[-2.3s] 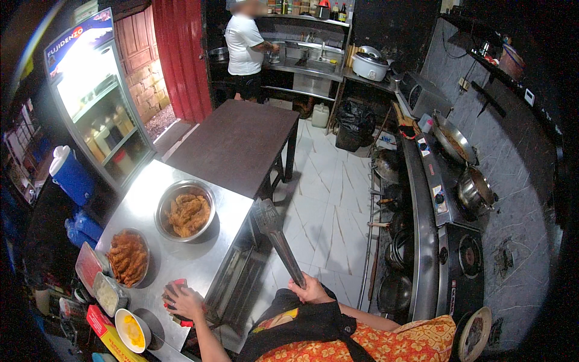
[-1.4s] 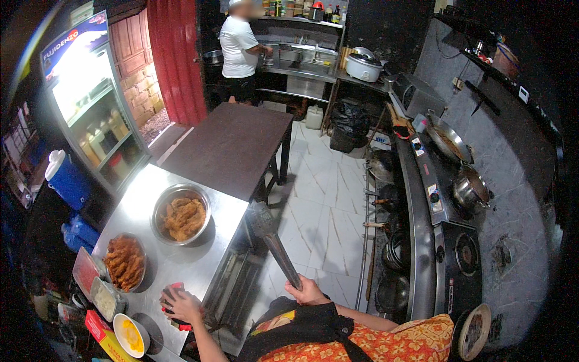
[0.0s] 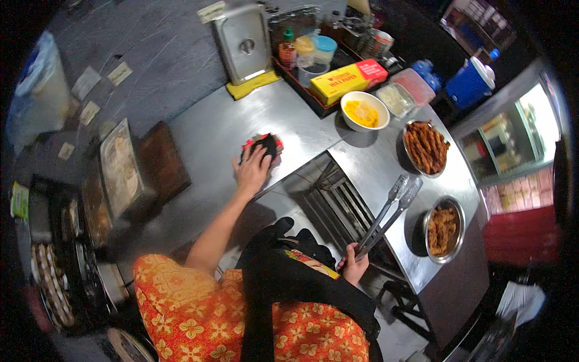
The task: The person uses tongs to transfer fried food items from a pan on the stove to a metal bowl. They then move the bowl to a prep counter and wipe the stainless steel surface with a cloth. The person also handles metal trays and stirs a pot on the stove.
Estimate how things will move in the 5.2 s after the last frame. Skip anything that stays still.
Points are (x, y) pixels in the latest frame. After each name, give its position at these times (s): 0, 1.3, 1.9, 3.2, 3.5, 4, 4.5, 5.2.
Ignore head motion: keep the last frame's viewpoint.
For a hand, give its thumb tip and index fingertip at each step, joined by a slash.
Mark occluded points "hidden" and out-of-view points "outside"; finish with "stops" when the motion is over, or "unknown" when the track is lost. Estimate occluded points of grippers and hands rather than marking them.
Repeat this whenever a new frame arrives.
metal tongs: (385, 220) (200, 122) (142, 335) hidden hidden hidden hidden hidden
red and black cloth: (262, 149) (227, 145) hidden hidden hidden hidden hidden hidden
left hand: (272, 160)/(265, 149) (215, 218)/(207, 210) (330, 319)/(333, 317) (348, 359)/(344, 357) outside stops
right hand: (350, 244)/(351, 247) (216, 158)/(221, 152) (181, 313)/(165, 301) unknown

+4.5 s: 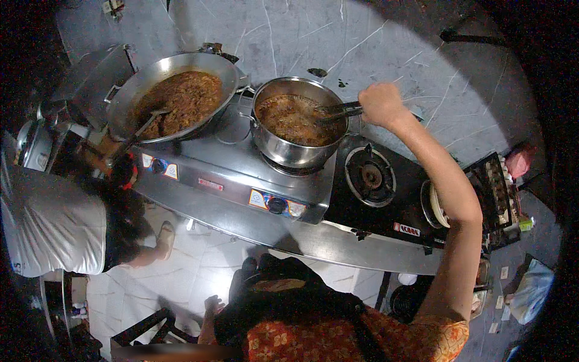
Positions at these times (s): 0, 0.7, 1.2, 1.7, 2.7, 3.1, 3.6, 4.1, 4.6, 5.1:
metal tongs: (344, 110) (348, 108) (361, 104) (345, 115) (355, 107) (353, 116) (362, 107) (346, 137) (348, 137) (374, 113)
left hand: (212, 293)/(216, 292) (214, 293)/(216, 292) (213, 294)/(217, 293) (216, 295)/(220, 294) (211, 268)/(212, 266) (214, 266)/(215, 263) (217, 269)/(218, 266) (209, 273)/(210, 268) (217, 285)/(218, 283) (211, 283)/(221, 289)
right hand: (368, 113)/(372, 103) (378, 111)/(380, 103) (394, 96)/(393, 88) (370, 96)/(359, 90) (374, 104)/(377, 97) (378, 111)/(381, 103) (393, 139)/(400, 124) (375, 177)/(382, 158) (380, 168)/(386, 151) (400, 158)/(407, 142)

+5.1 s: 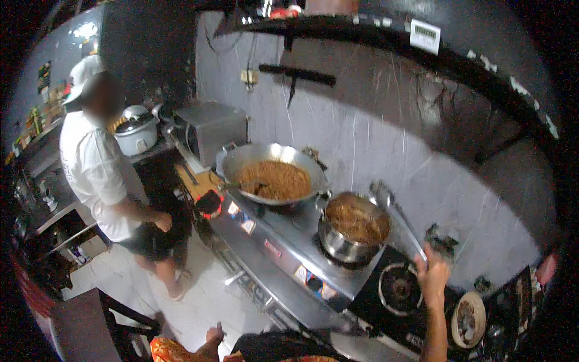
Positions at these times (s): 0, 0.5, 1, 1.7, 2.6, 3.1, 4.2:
metal tongs: (404, 223) (407, 211) (391, 221) (372, 296) hidden hidden (489, 359)
left hand: (220, 324)/(225, 335) (226, 324)/(229, 327) (220, 318)/(222, 321) (330, 323)/(333, 326) unknown
right hand: (417, 259)/(426, 248) (419, 255)/(428, 243) (403, 261)/(413, 250) (352, 328)/(351, 327) unknown

